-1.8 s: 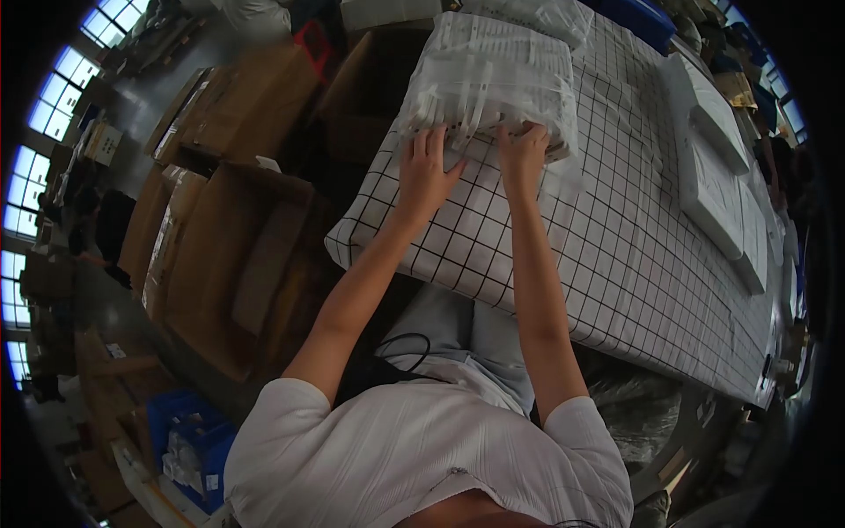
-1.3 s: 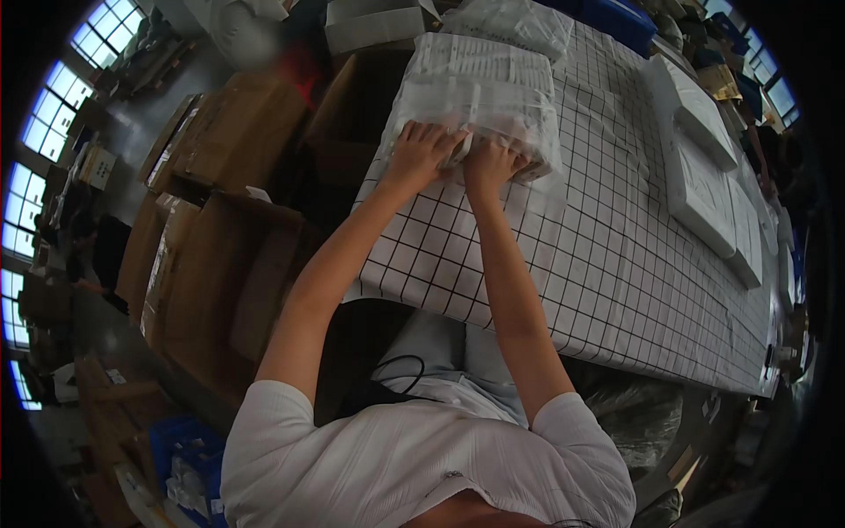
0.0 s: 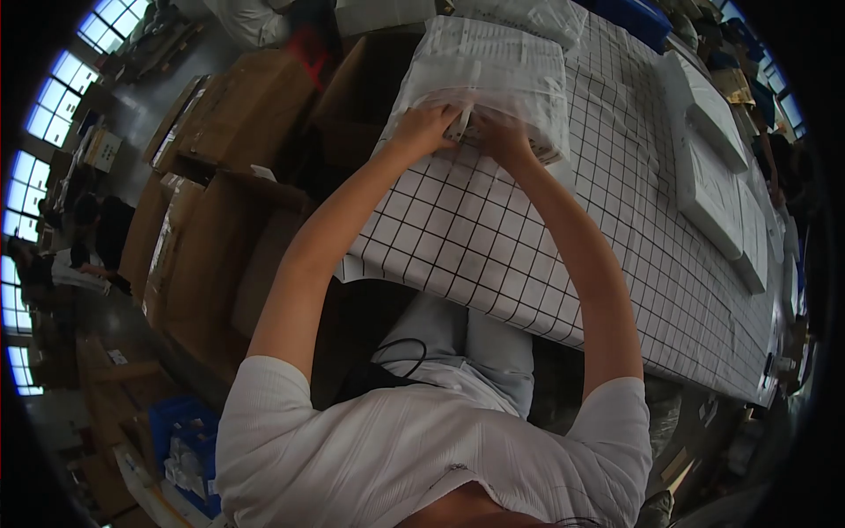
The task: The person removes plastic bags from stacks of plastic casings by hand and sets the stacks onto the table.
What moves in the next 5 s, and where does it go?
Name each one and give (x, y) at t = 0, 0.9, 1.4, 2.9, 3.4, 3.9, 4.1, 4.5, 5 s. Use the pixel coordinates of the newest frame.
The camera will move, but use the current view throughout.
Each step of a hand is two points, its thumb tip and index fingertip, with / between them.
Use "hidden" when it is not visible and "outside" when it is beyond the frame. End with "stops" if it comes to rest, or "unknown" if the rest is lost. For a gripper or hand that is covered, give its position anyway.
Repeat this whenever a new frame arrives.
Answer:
plastic-bagged stack of white casings: (488, 84) (488, 80) (478, 85) (472, 88) (475, 82) (486, 78) stops
left hand: (456, 142)/(466, 100) (456, 130)/(467, 94) (401, 143)/(389, 125) (384, 144)/(383, 165) (386, 148)/(380, 165) (388, 147)/(382, 167) (383, 151)/(379, 169) (375, 145)/(377, 168) (384, 151)/(386, 166)
right hand: (484, 140)/(471, 117) (470, 139)/(481, 103) (453, 131)/(456, 95) (401, 126)/(421, 85) (449, 128)/(473, 82) (476, 137)/(491, 94) (492, 142)/(507, 99) (515, 145)/(533, 97) (524, 143)/(538, 98)

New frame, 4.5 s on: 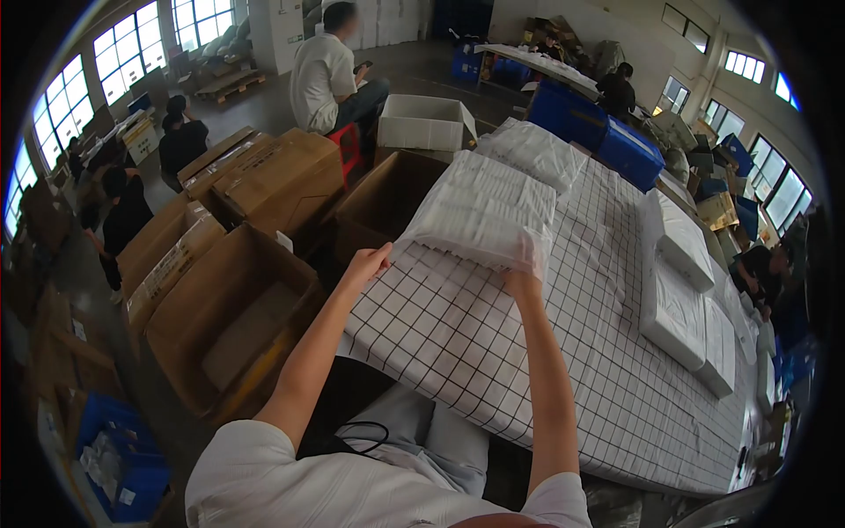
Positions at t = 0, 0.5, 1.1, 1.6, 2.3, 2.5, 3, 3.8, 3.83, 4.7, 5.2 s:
plastic-bagged stack of white casings: (485, 211) (485, 212) (486, 213) (487, 213) (493, 220) stops
left hand: (390, 248)/(386, 267) (396, 255)/(394, 267) (396, 257)/(396, 269) (396, 259)/(386, 275) (507, 295)/(522, 268) (519, 295)/(541, 273) (527, 290)/(543, 253) (525, 285)/(540, 242) (523, 286)/(540, 243) (492, 265)/(489, 219) (478, 261)/(473, 214)
right hand: (500, 272)/(520, 232) (507, 271)/(525, 234) (511, 283)/(536, 244) (493, 291)/(498, 262) (541, 289)/(544, 292) (539, 291)/(545, 289) stops

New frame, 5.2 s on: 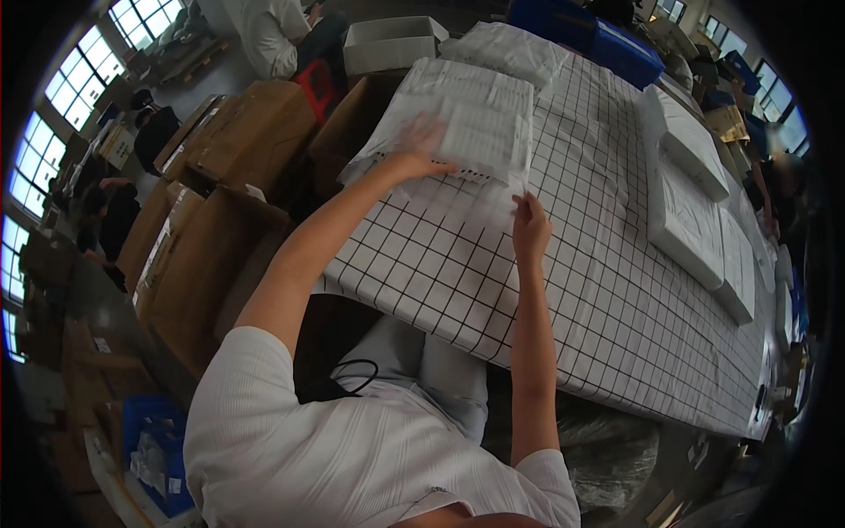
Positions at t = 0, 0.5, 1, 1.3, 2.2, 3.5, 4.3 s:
plastic-bagged stack of white casings: (457, 124) (457, 122) (457, 120) (450, 125) (446, 139) stops
left hand: (447, 169)/(434, 119) (442, 172)/(465, 133) (399, 180)/(417, 165) (351, 159)/(362, 146) (355, 210)/(359, 202) (348, 204)/(348, 200) (345, 200)/(349, 196)
right hand: (524, 201)/(525, 193) (524, 203)/(525, 194) (521, 201)/(533, 178) (522, 202)/(515, 188) (408, 229)/(415, 220) (408, 220)/(411, 219) (488, 236)/(486, 224)

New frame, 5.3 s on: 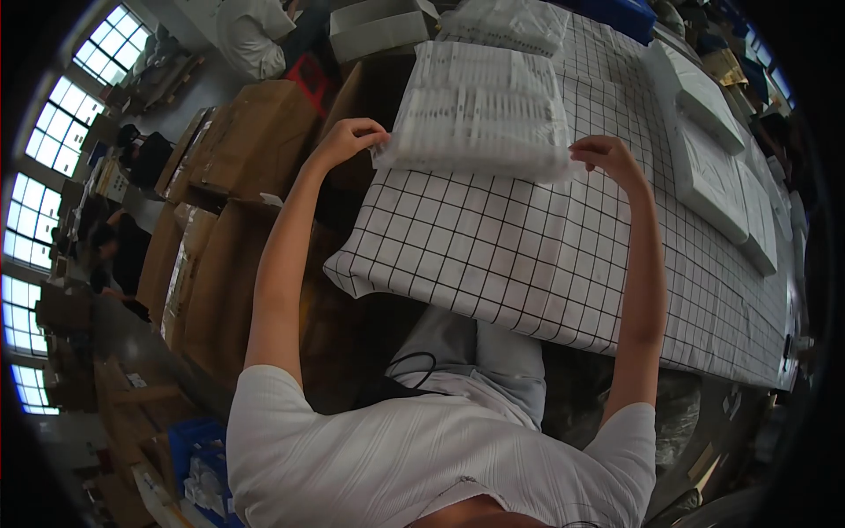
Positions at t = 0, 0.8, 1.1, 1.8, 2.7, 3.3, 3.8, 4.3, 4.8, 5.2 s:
plastic-bagged stack of white casings: (481, 107) (492, 113) (485, 109) (482, 109) (476, 100) (471, 106) (469, 126) (460, 142) (514, 230) (524, 212)
left hand: (384, 136)/(384, 136) (368, 187)/(372, 180) (367, 143)/(376, 143) (389, 127)/(387, 129) (442, 124)/(424, 103) (440, 124)/(424, 104) (369, 226)/(377, 216) (374, 304)/(385, 294) (410, 209)/(408, 191) (469, 187)/(452, 172)
right hand: (575, 154)/(571, 150) (588, 179)/(582, 173) (587, 166)/(579, 160) (581, 160)/(579, 159) (524, 148)/(532, 124) (524, 148)/(533, 125) (580, 185)/(592, 172) (562, 158)/(557, 180) (621, 251)/(609, 246) (602, 245)/(603, 236)

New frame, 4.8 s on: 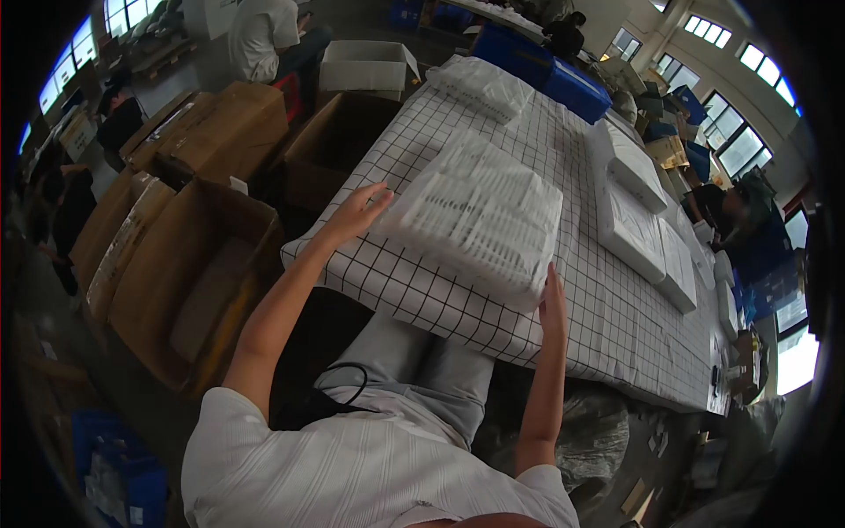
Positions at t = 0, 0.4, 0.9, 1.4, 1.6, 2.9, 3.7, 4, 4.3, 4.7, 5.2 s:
plastic-bagged stack of white casings: (475, 218) (485, 205) (501, 157) (505, 73) (494, 81) (509, 75) stops
plastic-bagged stack of white casings: (631, 226) (631, 226) (631, 226) (631, 226) (631, 226) (631, 226) (631, 226) (638, 232) (639, 227) (637, 229) (614, 239)
left hand: (390, 197)/(385, 190) (433, 198)/(416, 190) (452, 175)/(450, 155) (488, 44)/(482, 40) (466, 53)/(460, 53) (459, 101)/(473, 93) (418, 218)/(425, 214) (406, 225)/(415, 219) (397, 226)/(405, 221) (374, 232)/(380, 227) (428, 245)/(435, 243)
right hand: (551, 265)/(539, 267) (535, 258)/(534, 257) (543, 239)/(544, 233) (549, 89)/(547, 96) (532, 90)/(531, 99) (596, 271)/(588, 271) (622, 230)/(614, 238) (619, 231)/(615, 236) (615, 226)/(602, 238) (606, 237)/(604, 247) (565, 264)/(565, 274)

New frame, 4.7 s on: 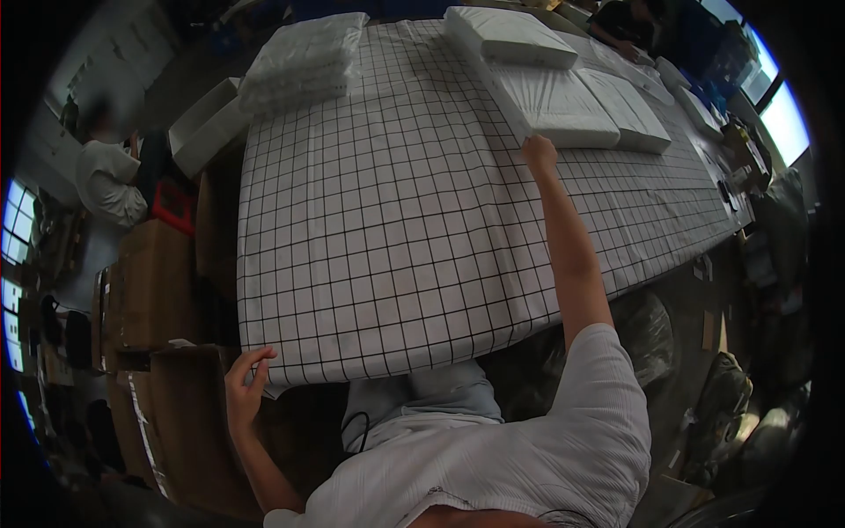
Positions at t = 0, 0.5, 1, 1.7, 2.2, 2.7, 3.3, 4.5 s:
plastic-bagged stack of white casings: (556, 106) (528, 154) (491, 250) (471, 258) (362, 291) (338, 298) (317, 322) (348, 275)
left hand: (266, 362)/(269, 350) (310, 348)/(316, 338) (398, 344)/(396, 323) (388, 313)/(387, 303) (297, 332)/(307, 333) (286, 362)/(284, 362) (334, 396)/(322, 393) (333, 211)/(326, 198)
right hand: (526, 137)/(531, 147) (487, 218)/(495, 226) (540, 304)/(550, 290) (562, 284)/(575, 265) (468, 293)/(486, 263) (455, 286)/(478, 261) (325, 344)/(347, 347) (328, 335)/(335, 341)

